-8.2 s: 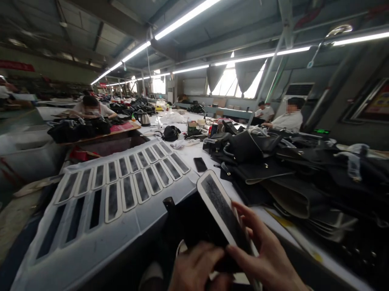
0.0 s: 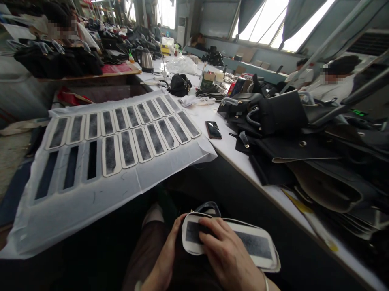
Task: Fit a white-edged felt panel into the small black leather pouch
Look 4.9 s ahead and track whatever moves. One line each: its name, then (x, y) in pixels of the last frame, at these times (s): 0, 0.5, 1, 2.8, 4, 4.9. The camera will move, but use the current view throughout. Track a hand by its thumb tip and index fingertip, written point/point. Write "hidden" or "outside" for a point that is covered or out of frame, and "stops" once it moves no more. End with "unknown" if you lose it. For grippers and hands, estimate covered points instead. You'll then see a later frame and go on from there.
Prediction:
white-edged felt panel: (230, 241) (229, 242) (233, 241) (246, 239) (264, 251) (245, 243)
small black leather pouch: (198, 265) (207, 273) (220, 284) (237, 220) (277, 277) (268, 271)
left hand: (178, 221)/(186, 215) (178, 221)/(185, 216) (203, 261)/(207, 257) (255, 247)/(268, 248) (278, 246)/(280, 248) (271, 233)/(277, 243)
right hand: (209, 243)/(199, 244) (208, 246)/(201, 242) (206, 245)/(203, 247) (259, 226)/(251, 237) unknown

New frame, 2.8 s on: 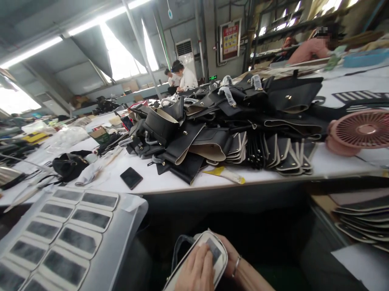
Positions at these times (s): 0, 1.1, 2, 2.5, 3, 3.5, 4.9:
white-edged felt panel: (199, 265) (201, 274) (198, 276) (194, 272) (197, 267) (195, 265) (196, 281)
small black leather pouch: (182, 259) (218, 288) (219, 281) (218, 283) (222, 290) (219, 288) (176, 266)
left hand: (206, 266)/(212, 252) (206, 252)/(213, 244) (201, 240)/(213, 237) (203, 238)/(210, 236) (203, 237)/(211, 237) (204, 236)/(211, 237) (197, 241)/(208, 241)

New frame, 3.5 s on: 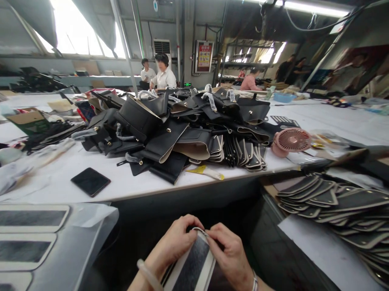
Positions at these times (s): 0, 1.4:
white-edged felt panel: (190, 267) (190, 285)
small black leather pouch: (216, 281) (164, 278)
left hand: (196, 234)/(202, 234) (190, 241)/(201, 237)
right hand: (206, 236)/(201, 240) (196, 254)/(191, 241)

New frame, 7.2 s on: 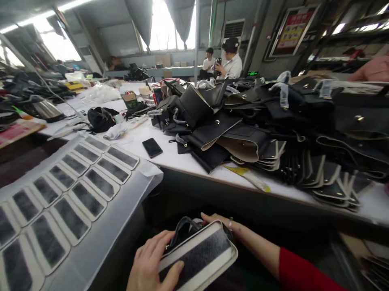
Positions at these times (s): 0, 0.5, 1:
white-edged felt panel: (194, 259) (212, 245) (209, 254)
small black leather pouch: (194, 238) (204, 232) (204, 241)
left hand: (177, 261)/(174, 235) (193, 236)/(206, 227) (194, 247)/(209, 229)

